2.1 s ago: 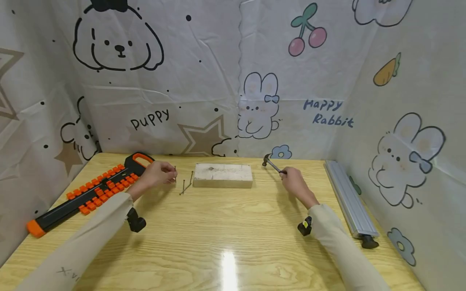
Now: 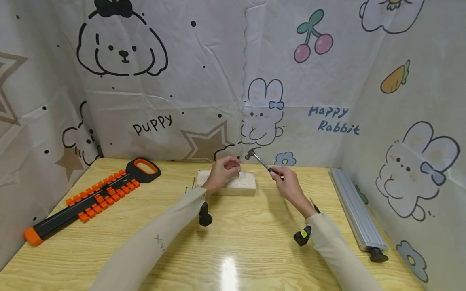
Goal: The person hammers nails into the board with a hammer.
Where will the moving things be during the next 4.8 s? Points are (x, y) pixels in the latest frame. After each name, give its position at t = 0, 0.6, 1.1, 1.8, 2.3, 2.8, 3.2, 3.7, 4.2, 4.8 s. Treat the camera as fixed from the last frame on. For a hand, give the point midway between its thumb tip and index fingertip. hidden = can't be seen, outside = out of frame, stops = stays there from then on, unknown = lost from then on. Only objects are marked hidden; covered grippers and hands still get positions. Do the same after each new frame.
small claw hammer: (264, 164) (261, 163) (260, 165) (261, 166) (262, 167) (266, 154) (259, 166) stops

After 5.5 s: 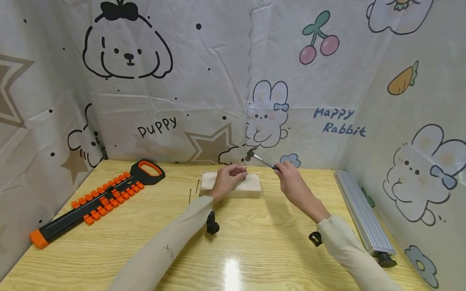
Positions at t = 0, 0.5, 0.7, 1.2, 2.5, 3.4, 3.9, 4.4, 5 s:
small claw hammer: (266, 162) (266, 167) (268, 166) (267, 165) (261, 167) (261, 164) (260, 165) stops
thin metal nail: (189, 196) (189, 196) (189, 196) (189, 196) (191, 177) (235, 174) stops
left hand: (246, 172) (246, 172) (243, 171) (205, 170) (194, 173) (236, 168) stops
right hand: (273, 169) (274, 173) (275, 174) (272, 173) (268, 175) (267, 171) (267, 172) (265, 173) (264, 169)

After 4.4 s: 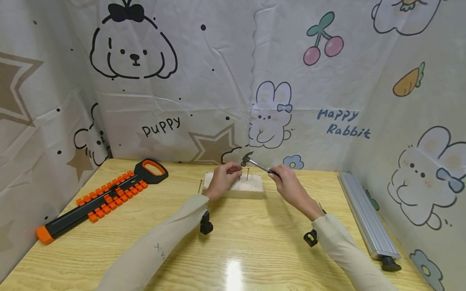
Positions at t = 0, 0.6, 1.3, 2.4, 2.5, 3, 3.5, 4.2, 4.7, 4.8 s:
small claw hammer: (261, 167) (259, 165) (259, 169) (259, 169) (259, 168) (259, 168) (266, 156) (261, 168) stops
left hand: (241, 170) (241, 170) (242, 172) (242, 172) (241, 172) (242, 172) (242, 172) (242, 172) (230, 166) (224, 164)
right hand: (267, 174) (267, 170) (266, 174) (266, 175) (266, 175) (266, 173) (272, 163) (268, 172) stops

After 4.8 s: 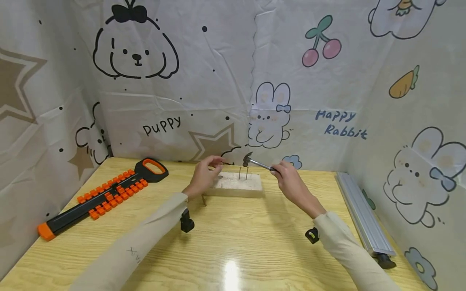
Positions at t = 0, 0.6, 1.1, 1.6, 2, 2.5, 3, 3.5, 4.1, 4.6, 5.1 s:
thin metal nail: (199, 185) (199, 185) (200, 184) (197, 186) (193, 182) (200, 165) (218, 164) (232, 170) stops
left hand: (223, 163) (199, 171) (201, 183) (199, 186) (195, 177) (205, 162) (221, 161) (234, 167) stops

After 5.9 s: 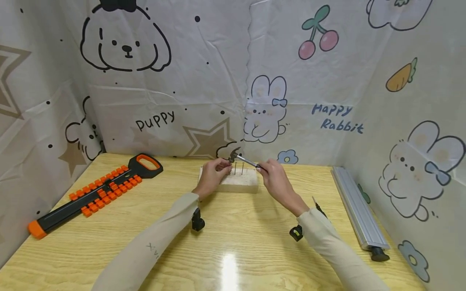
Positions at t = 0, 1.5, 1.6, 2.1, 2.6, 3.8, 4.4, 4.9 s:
small claw hammer: (250, 162) (248, 162) (248, 162) (251, 154) (248, 160) (247, 162) (248, 162) (253, 149)
right hand: (255, 168) (255, 168) (255, 167) (257, 160) (255, 166) (254, 166) (254, 166) (257, 156)

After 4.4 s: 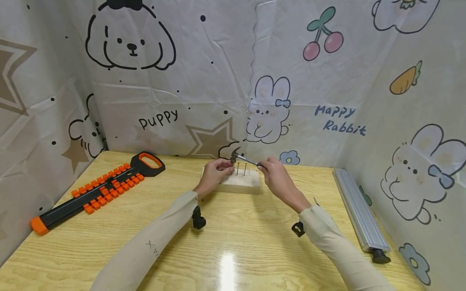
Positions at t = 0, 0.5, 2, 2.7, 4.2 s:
small claw hammer: (250, 162) (256, 149) (255, 162) (259, 156) (257, 158)
thin metal nail: hidden hidden (201, 196) (201, 196) (216, 169)
left hand: (233, 167) (234, 166) (217, 165) (203, 197) (221, 166)
right hand: (257, 166) (260, 156) (259, 170) (267, 161) (265, 164)

